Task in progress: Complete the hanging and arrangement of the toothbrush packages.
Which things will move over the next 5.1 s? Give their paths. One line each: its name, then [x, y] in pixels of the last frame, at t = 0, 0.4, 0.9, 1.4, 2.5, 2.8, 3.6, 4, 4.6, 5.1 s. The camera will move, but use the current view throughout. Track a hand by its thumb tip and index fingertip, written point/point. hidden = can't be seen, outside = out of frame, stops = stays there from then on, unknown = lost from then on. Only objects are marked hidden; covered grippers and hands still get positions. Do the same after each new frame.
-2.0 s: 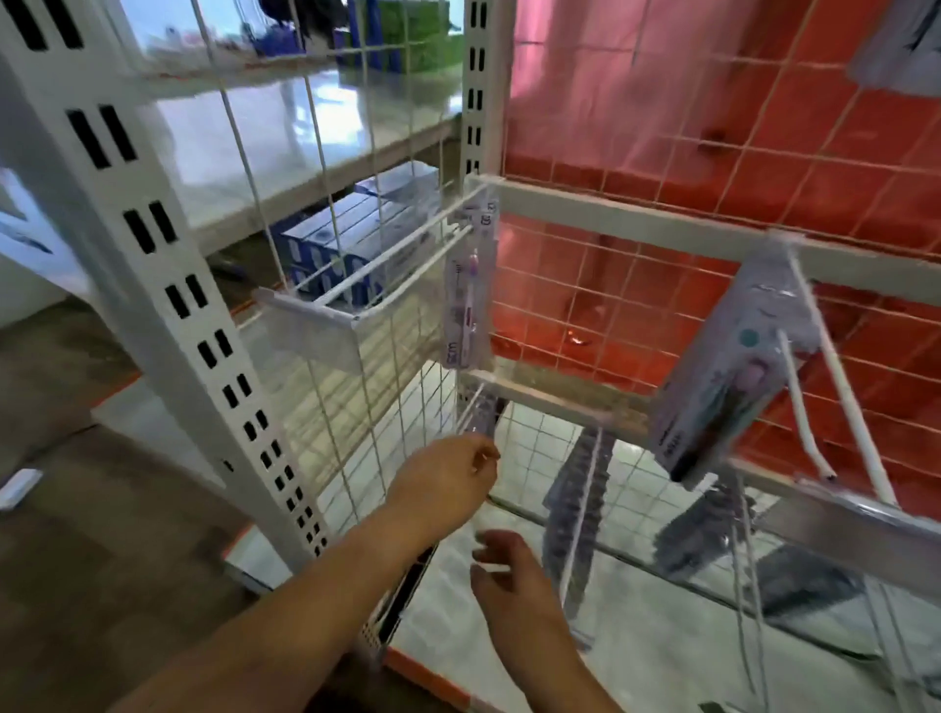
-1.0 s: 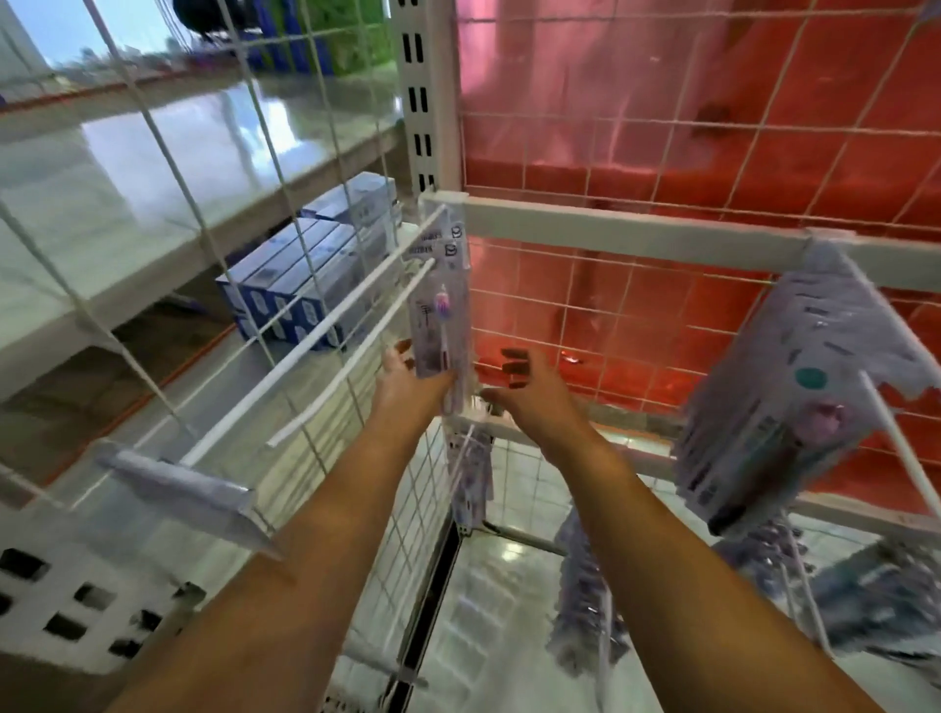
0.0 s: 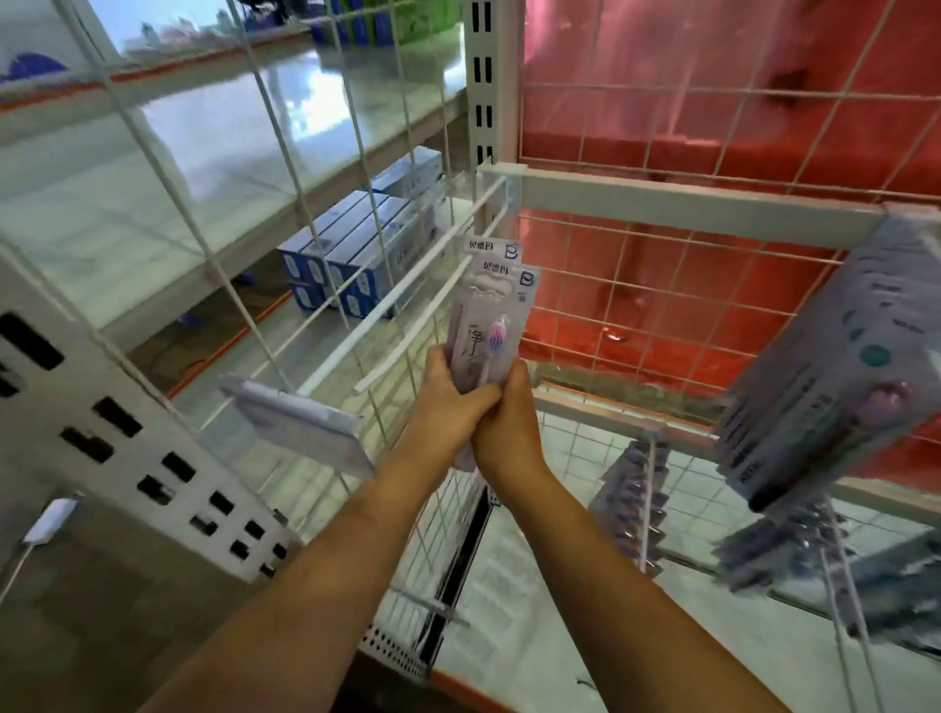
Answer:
bunch of pink toothbrush packages: [487, 345] [463, 385] [471, 455] [589, 650] [540, 521] [535, 472] [517, 470] [510, 478] [498, 478] [499, 464]
left hand: [497, 385]/[475, 353] [469, 427]/[469, 393] [476, 513]/[458, 466] outside/[564, 648] [549, 562]/[530, 522] [544, 514]/[519, 481] [527, 494]/[514, 474] [514, 499]/[508, 477] [503, 500]/[501, 485] [504, 494]/[495, 477]
right hand: [466, 391]/[480, 366] [421, 422]/[448, 396] [468, 483]/[451, 465] [561, 653]/[536, 634] [525, 566]/[536, 540] [523, 519]/[530, 502] [509, 512]/[516, 485] [498, 518]/[510, 493] [495, 517]/[505, 496] [489, 512]/[505, 491]

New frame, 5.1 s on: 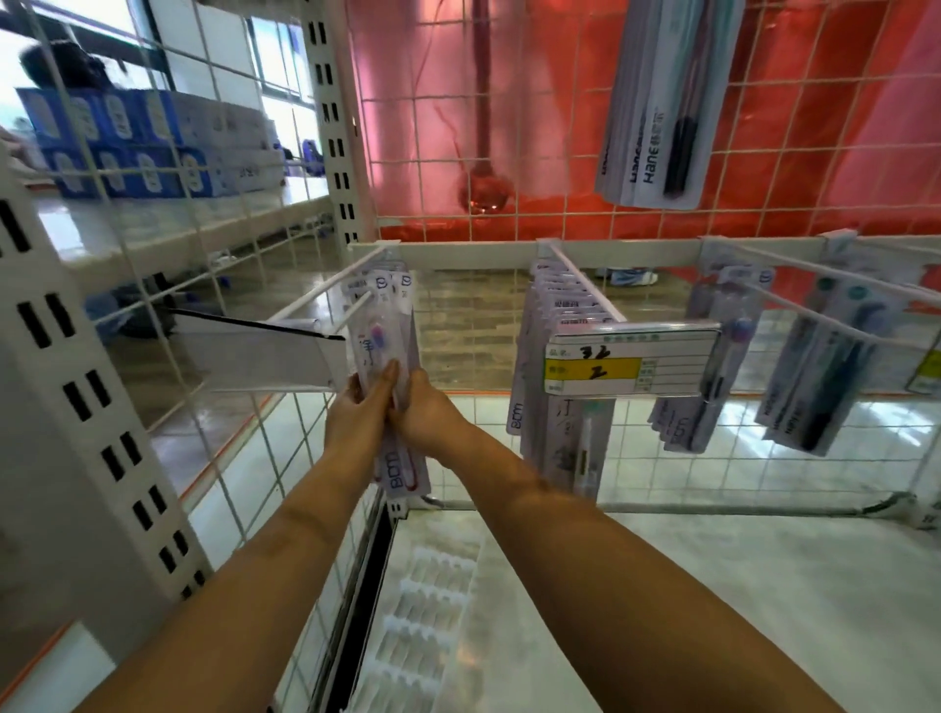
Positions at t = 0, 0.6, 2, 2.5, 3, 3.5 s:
left hand: [395, 362]/[383, 372] [474, 505]/[471, 487] unknown
right hand: [379, 397]/[399, 383] [472, 500]/[469, 484] unknown

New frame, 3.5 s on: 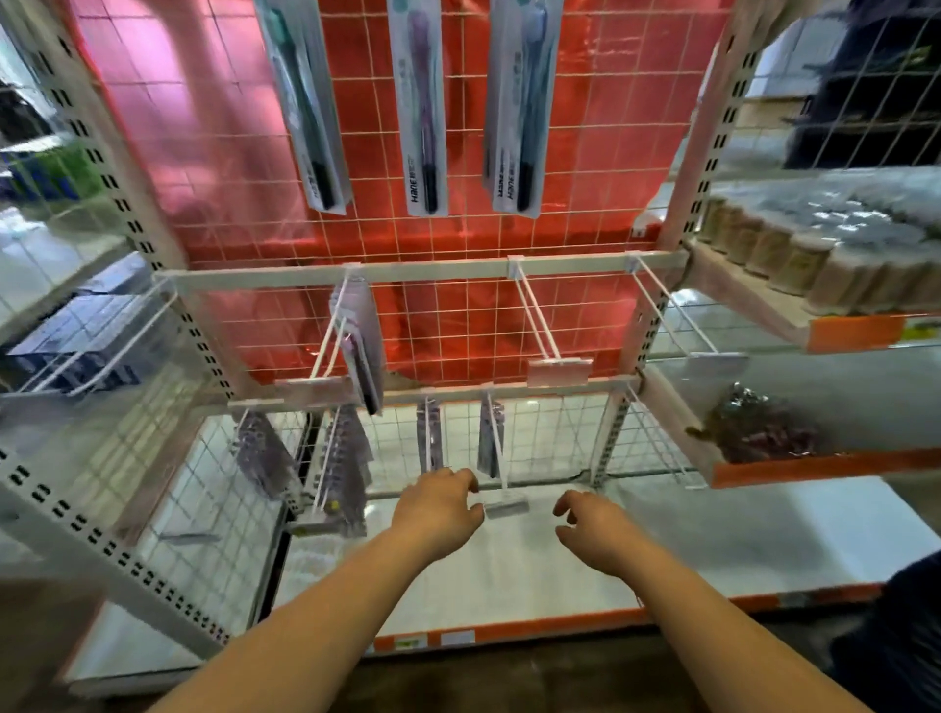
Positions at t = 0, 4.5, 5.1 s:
blue Hane toothbrush package: [490, 438] [546, 615] [547, 462]
blue Hane toothbrush package: hidden [505, 575] [481, 435]
blue Hane toothbrush package: hidden [479, 626] [420, 479]
left hand: [481, 497]/[476, 478] [492, 582]/[497, 571] [451, 432]/[461, 413]
right hand: [557, 519]/[553, 502] [527, 680]/[498, 614] [530, 537]/[476, 466]

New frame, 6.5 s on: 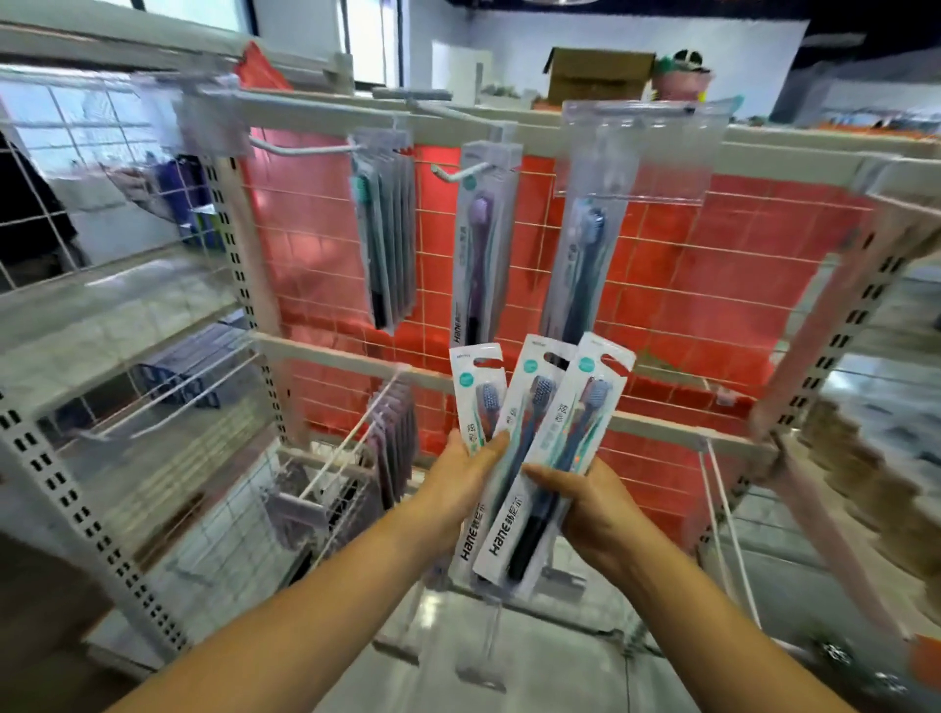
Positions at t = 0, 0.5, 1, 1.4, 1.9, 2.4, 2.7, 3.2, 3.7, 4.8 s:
blue Hane toothbrush package: [557, 463] [520, 448] [517, 400] [542, 318] [583, 314] [613, 299] [628, 299] [619, 283] [619, 283] hidden
blue Hane toothbrush package: [516, 448] [480, 450] [483, 389] [504, 304] [528, 294] [541, 287] [549, 282] [535, 300] [557, 303] [606, 296]
blue Hane toothbrush package: [479, 448] [464, 463] [473, 394] [487, 316] [514, 298] [524, 313] [528, 312] [513, 333] [533, 330] [592, 316]
left hand: [507, 422]/[498, 422] [476, 380]/[514, 403] [492, 333]/[490, 332] [496, 255]/[478, 258] [527, 249]/[521, 237] [555, 255]/[536, 245] [560, 257]/[535, 248] [527, 275]/[529, 264] [555, 281]/[552, 272] [620, 257]/[609, 255]
right hand: [520, 479]/[513, 437] [495, 462]/[495, 425] [505, 389]/[539, 344] [539, 316]/[569, 257] [577, 305]/[601, 262] [586, 303]/[594, 289] [605, 296]/[612, 289] [604, 327]/[616, 304] [559, 327]/[538, 320] [626, 304]/[604, 317]

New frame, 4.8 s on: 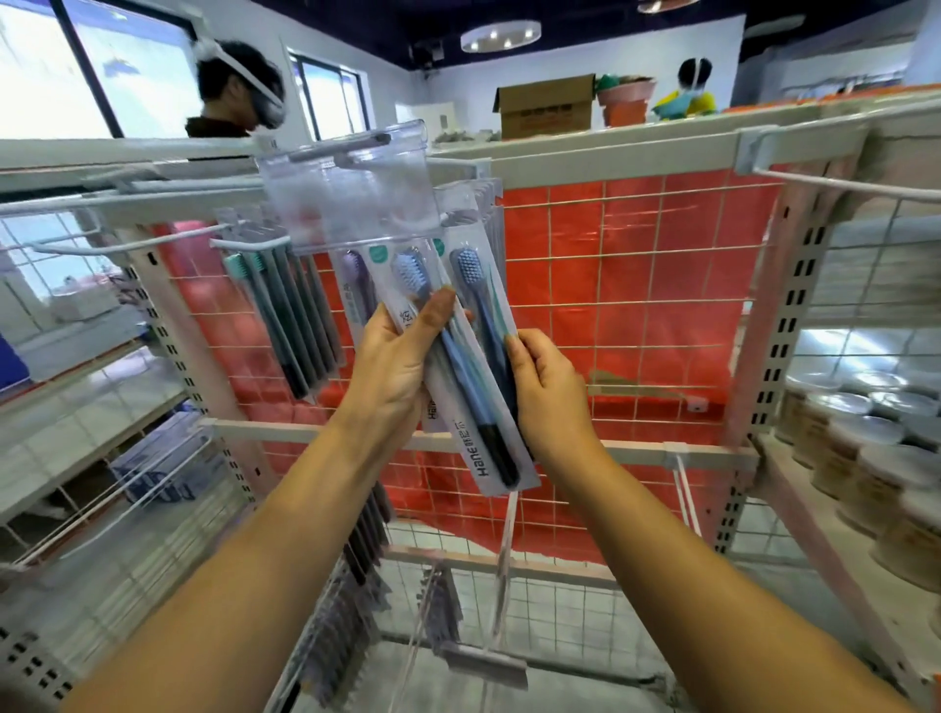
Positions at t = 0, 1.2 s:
left hand: [459, 293]/[465, 290] [446, 380]/[419, 455]
right hand: [509, 336]/[491, 354] [483, 394]/[474, 432]

